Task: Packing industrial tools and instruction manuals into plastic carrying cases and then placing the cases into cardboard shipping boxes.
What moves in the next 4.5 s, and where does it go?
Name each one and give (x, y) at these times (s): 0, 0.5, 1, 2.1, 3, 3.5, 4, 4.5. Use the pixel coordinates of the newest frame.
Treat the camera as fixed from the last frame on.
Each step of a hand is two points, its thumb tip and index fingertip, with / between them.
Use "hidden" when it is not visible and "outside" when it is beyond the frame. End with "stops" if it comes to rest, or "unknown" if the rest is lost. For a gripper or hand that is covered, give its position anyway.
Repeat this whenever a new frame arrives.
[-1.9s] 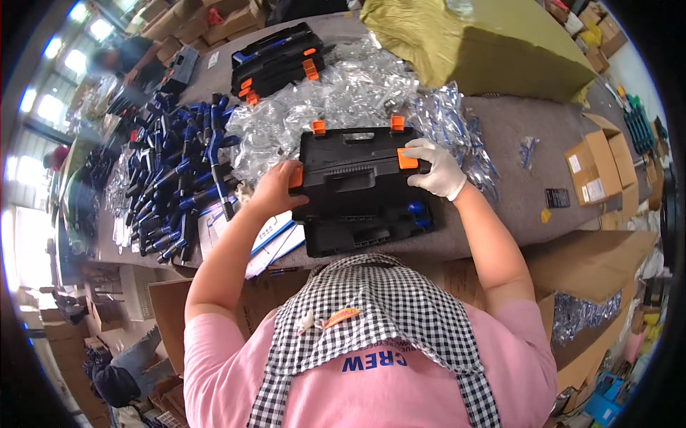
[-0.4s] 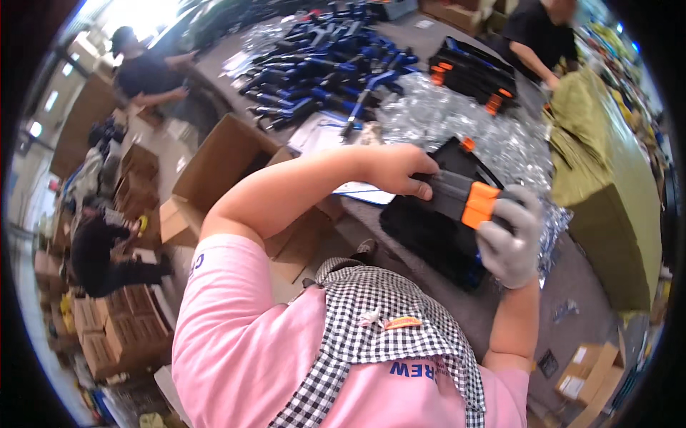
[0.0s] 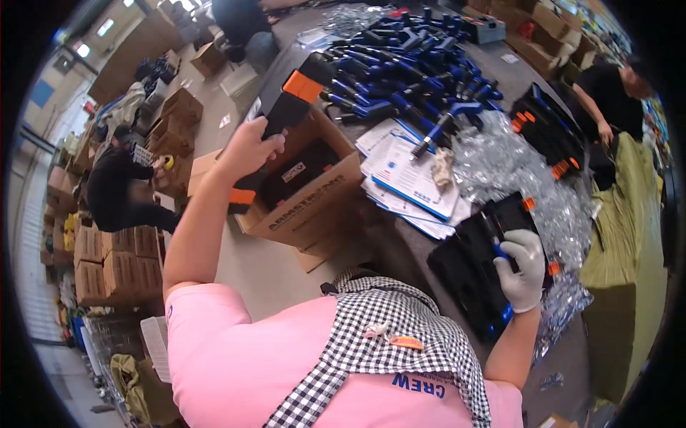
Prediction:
black tool case with orange latches: (270, 131) (297, 180) (304, 159) hidden hidden hidden hidden hidden
clear bag of metal parts: hidden hidden hidden (465, 142) (469, 245) (470, 251) (462, 251) (482, 236)
bagged blue safety glasses: hidden hidden hidden (525, 347) (496, 275) (492, 275) hidden hidden
white and blue instruction sheet: (413, 174) (413, 174) (413, 174) (413, 174) (413, 174) (413, 174) (413, 174) (414, 193)
left hand: (283, 143)/(280, 142) (308, 185)/(306, 183) (302, 147)/(299, 149) (450, 143)/(453, 130) (457, 229)/(464, 235) (470, 186)/(482, 176) (431, 167)/(431, 164) (418, 216)/(429, 198)
right hand: (503, 259)/(509, 246) (451, 209)/(449, 196) (450, 232)/(453, 226) (514, 352)/(526, 356) (501, 292)/(504, 284) (499, 293)/(499, 287) (473, 256)/(472, 252) (483, 240)/(487, 240)

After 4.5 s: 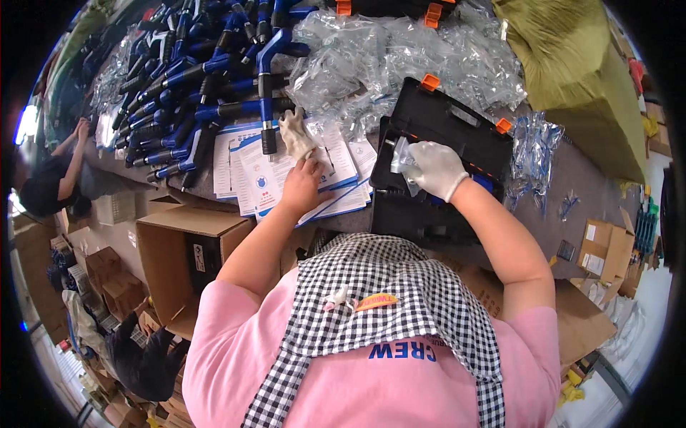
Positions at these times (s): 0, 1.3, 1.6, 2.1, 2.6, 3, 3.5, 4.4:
black tool case with orange latches: (444, 153) (444, 153) (444, 153) (440, 161) (455, 163) (468, 178) (450, 180) (451, 201)
clear bag of metal parts: (405, 163) (412, 178) (412, 178) (412, 178) (412, 178) hidden hidden hidden
white and blue instruction sheet: (305, 171) (455, 148) (439, 144) (436, 149) (434, 142) hidden hidden hidden
left hand: (328, 194)/(322, 167) (453, 129)/(443, 111) (409, 80)/(387, 63) (416, 92)/(399, 70) (422, 71)/(417, 80) (405, 193)/(416, 128) (430, 177)/(442, 160) (415, 218)/(402, 168)
right hand: (409, 171)/(414, 165) (485, 183)/(484, 184) (481, 193)/(476, 171) (454, 189)/(461, 180) (437, 183)/(456, 179) (448, 175)/(461, 158) (494, 230)/(514, 209) (496, 213)/(497, 201)

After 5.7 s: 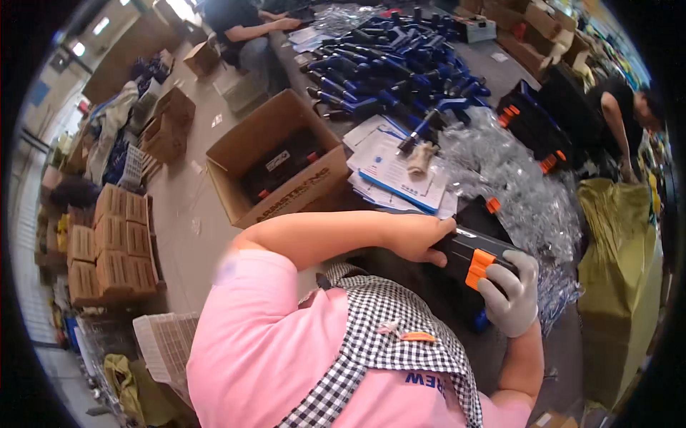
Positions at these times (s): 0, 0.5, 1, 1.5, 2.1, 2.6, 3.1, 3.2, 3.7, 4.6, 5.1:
black tool case with orange latches: (469, 255) (261, 145) (317, 207) (301, 213) hidden hidden hidden hidden hidden hidden hidden
clear bag of metal parts: hidden hidden hidden hidden hidden (452, 153) (431, 253) stops
bagged blue safety glasses: hidden hidden hidden hidden hidden (519, 326) (501, 339) (501, 327) (477, 291) (470, 292) (466, 293)
white and blue instruction sheet: (405, 171) (405, 171) (405, 171) (405, 171) (405, 171) (405, 171) (405, 171) (405, 171) (404, 175) (476, 215) (492, 255)
left hand: (442, 264)/(447, 235) (270, 142)/(267, 153) (326, 220)/(321, 221) (299, 232)/(296, 231) (422, 151)/(424, 142) (449, 167)/(453, 155) (425, 250)/(430, 242) (427, 268)/(441, 252) (411, 211)/(421, 190) (472, 253)/(471, 248) (498, 234)/(497, 223)
right hand: (487, 287)/(484, 280) (405, 157)/(395, 140) (429, 191)/(428, 175) (428, 271)/(440, 258) (498, 313)/(509, 317) (506, 324)/(516, 331) (513, 327)/(519, 325) (512, 326)/(526, 335) (484, 308)/(493, 306) (475, 267)/(489, 243) (502, 291)/(501, 291)

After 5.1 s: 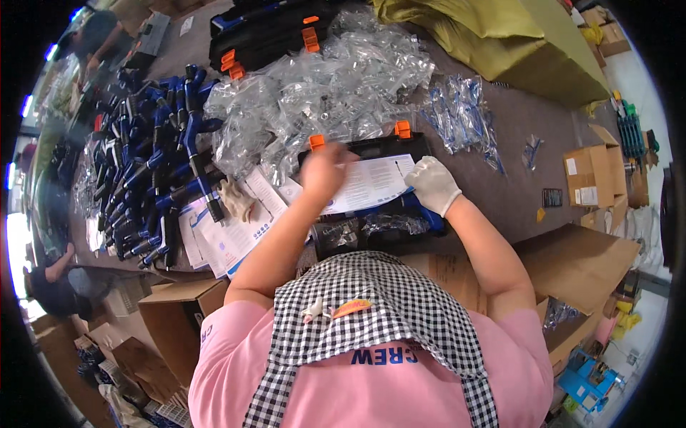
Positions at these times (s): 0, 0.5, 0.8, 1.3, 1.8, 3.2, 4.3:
black tool case with orange latches: (372, 198) (368, 198) (365, 195) (374, 215) (374, 214) (222, 354) (204, 324)
left hand: (349, 160)/(337, 152) (295, 136)/(299, 147) (285, 141)/(286, 138) (361, 264)/(347, 225) (372, 223)/(368, 197) (247, 381)/(233, 378) (207, 304)/(207, 311)
right hand: (414, 184)/(413, 184) (402, 211)/(401, 209) (396, 211)/(395, 208) (456, 225)/(457, 209) (433, 221)/(420, 194) (337, 279)/(336, 273) (322, 242)/(316, 233)

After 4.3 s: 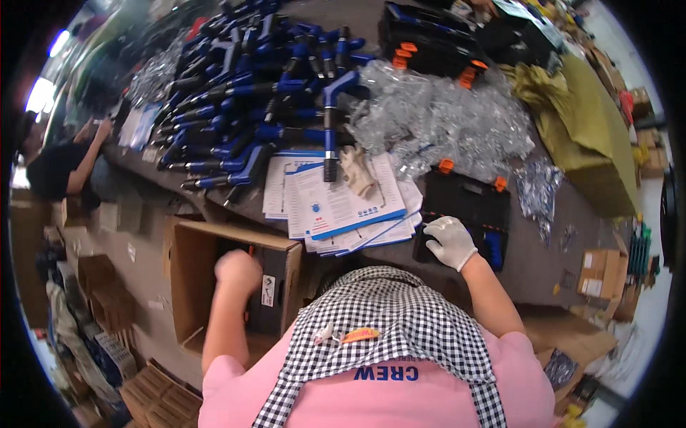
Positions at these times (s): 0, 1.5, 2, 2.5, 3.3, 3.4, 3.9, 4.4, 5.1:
bagged blue safety glasses: hidden (531, 255) (471, 245) (466, 244) (486, 250) stops
white and blue instruction sheet: (348, 195) (348, 195) (348, 195) (354, 201) (351, 197) (360, 191) (459, 211) (480, 205) (480, 215)
left hand: (253, 261)/(246, 268) (422, 248)/(420, 239) (315, 161)/(292, 161) (374, 224)/(372, 204) (361, 216)/(358, 205) (358, 202)/(355, 201) (475, 240)/(471, 231) (462, 235)/(459, 234) (430, 169)/(431, 159)
right hand: (430, 243)/(427, 234) (515, 257)/(513, 244) (467, 259)/(463, 245) (462, 258)/(466, 241) (477, 248)/(484, 231) (480, 246)/(487, 231) (478, 227)/(476, 222) (487, 242)/(493, 217) (490, 236)/(488, 236)

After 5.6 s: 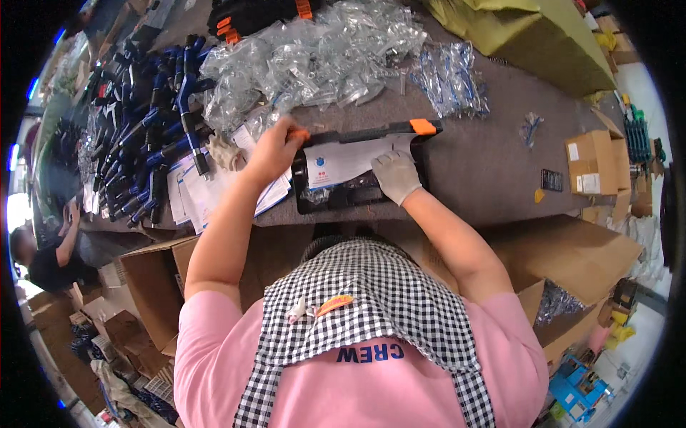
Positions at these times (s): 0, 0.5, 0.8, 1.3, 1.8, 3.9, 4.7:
black tool case with orange latches: (359, 169) (364, 175) (358, 181) (359, 173) (313, 213) hidden hidden
open black cases holding blue tools: (263, 13) (263, 13) (263, 13) (263, 13) (263, 13) outside (266, 81)
left hand: (301, 137)/(295, 131) (333, 237)/(334, 197) (322, 233)/(331, 182) (328, 201)/(327, 176) (349, 247)/(339, 239) (274, 15)/outside (335, 132)/(318, 86)
right hand: (380, 169)/(379, 166) (456, 190)/(463, 168) (408, 206)/(395, 163) (405, 189)/(394, 160) (489, 94)/(493, 81) (270, 32)/(265, 32) (328, 104)/(324, 108)

